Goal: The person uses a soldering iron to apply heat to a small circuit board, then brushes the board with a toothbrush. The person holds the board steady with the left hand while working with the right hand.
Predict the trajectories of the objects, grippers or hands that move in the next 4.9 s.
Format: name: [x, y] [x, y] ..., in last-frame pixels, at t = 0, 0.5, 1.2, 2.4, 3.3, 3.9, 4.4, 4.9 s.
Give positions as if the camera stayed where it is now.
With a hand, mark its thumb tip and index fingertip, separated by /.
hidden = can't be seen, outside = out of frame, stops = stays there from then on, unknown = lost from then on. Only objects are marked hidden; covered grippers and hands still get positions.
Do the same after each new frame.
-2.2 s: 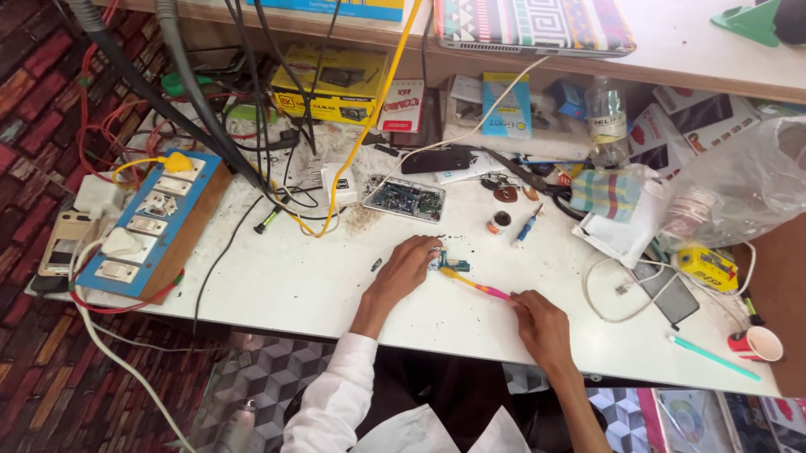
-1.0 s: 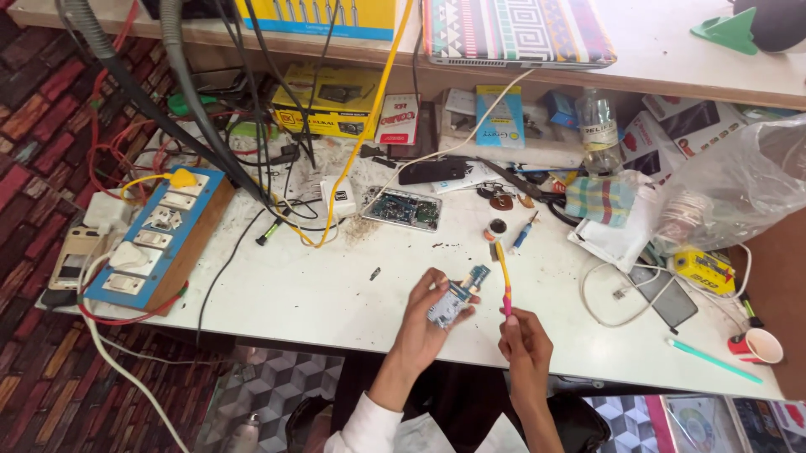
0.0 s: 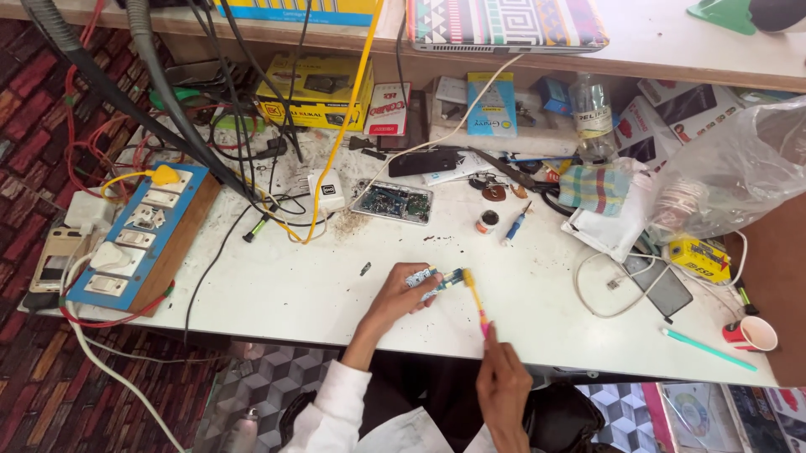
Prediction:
yellow and pink toothbrush: [484, 318] [477, 326] [482, 329] [515, 267] [500, 262] [491, 304] [472, 316] [457, 319]
left hand: [443, 275]/[441, 289] [444, 284]/[436, 300] [443, 288]/[435, 302] [412, 228]/[482, 251] [421, 235]/[477, 254] [398, 229]/[460, 235] [395, 228]/[455, 233] [404, 231]/[457, 233]
right hand: [490, 356]/[490, 326] [484, 361]/[485, 334] [488, 368]/[490, 339] [471, 291]/[491, 302] [475, 284]/[485, 287] [485, 318]/[489, 337] [478, 338]/[480, 342] [467, 343]/[472, 334]

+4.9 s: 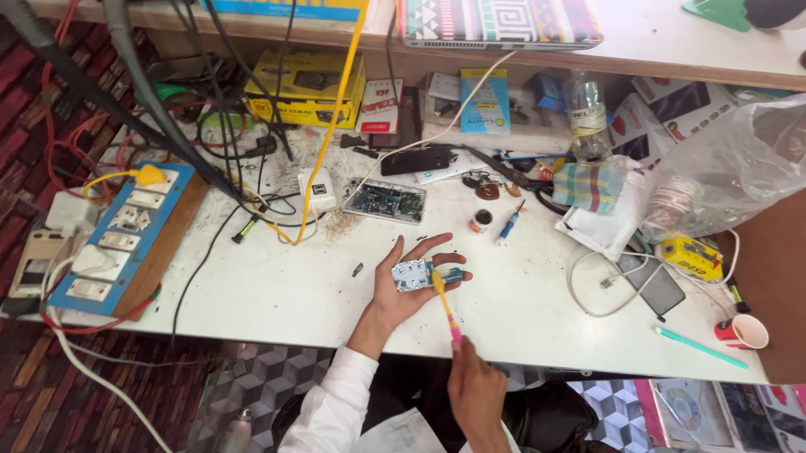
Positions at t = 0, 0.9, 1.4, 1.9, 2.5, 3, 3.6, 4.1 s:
yellow and pink toothbrush: [452, 322] [467, 322] [488, 316] [494, 293] [464, 300] [455, 306] [478, 297] [476, 299]
left hand: [398, 233]/[451, 236] [397, 234]/[448, 237] [418, 253]/[441, 240] [434, 293]/[427, 263] [425, 282]/[431, 263] stops
right hand: [462, 346]/[467, 337] [471, 351]/[474, 342] [487, 343]/[495, 324] [499, 316]/[507, 290] [480, 324]/[473, 297] [472, 333]/[468, 305] [483, 327]/[482, 302] [484, 329]/[483, 303]

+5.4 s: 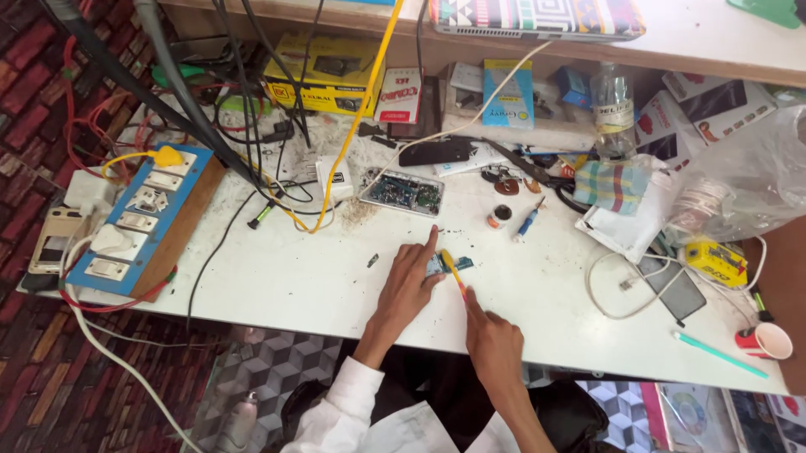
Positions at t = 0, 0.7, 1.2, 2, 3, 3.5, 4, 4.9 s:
yellow and pink toothbrush: [463, 291] [465, 304] [489, 293] [527, 290] [478, 318] stops
small blue-green circuit board: [445, 266] [444, 265] [447, 265] [446, 270] [437, 288] stops
left hand: [443, 280]/[433, 227] [441, 278]/[433, 226] [441, 279]/[434, 231] [438, 281]/[447, 239] [438, 304]/[431, 278] [439, 305]/[432, 279] [438, 304]/[432, 278] [422, 309]/[411, 277]
right hand: [474, 316]/[472, 291] [477, 335]/[477, 305] [492, 324]/[493, 299] [535, 316]/[539, 296] [491, 349]/[490, 320] stops

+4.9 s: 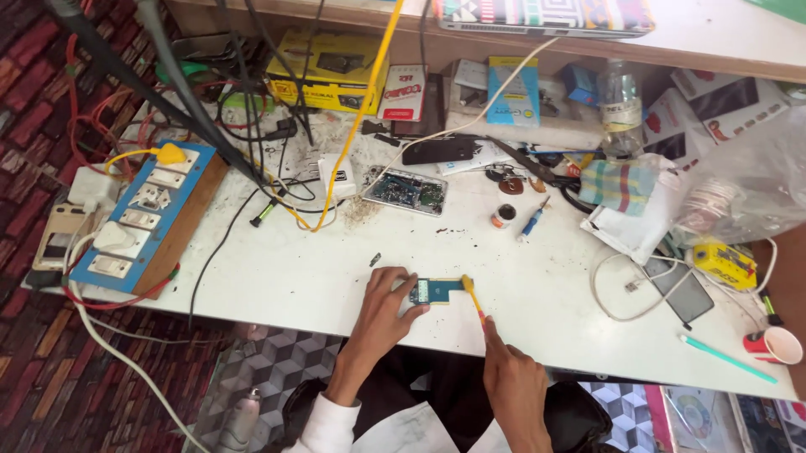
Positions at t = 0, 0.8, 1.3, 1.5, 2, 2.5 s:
yellow and pink toothbrush: [482, 316] [443, 326] [445, 326] [446, 314] [455, 329] [446, 328]
right hand: [493, 350]/[491, 318] [458, 359]/[455, 330] [458, 355]/[455, 326] [460, 345]/[456, 315] [469, 350]/[464, 330] [462, 353]/[455, 328]

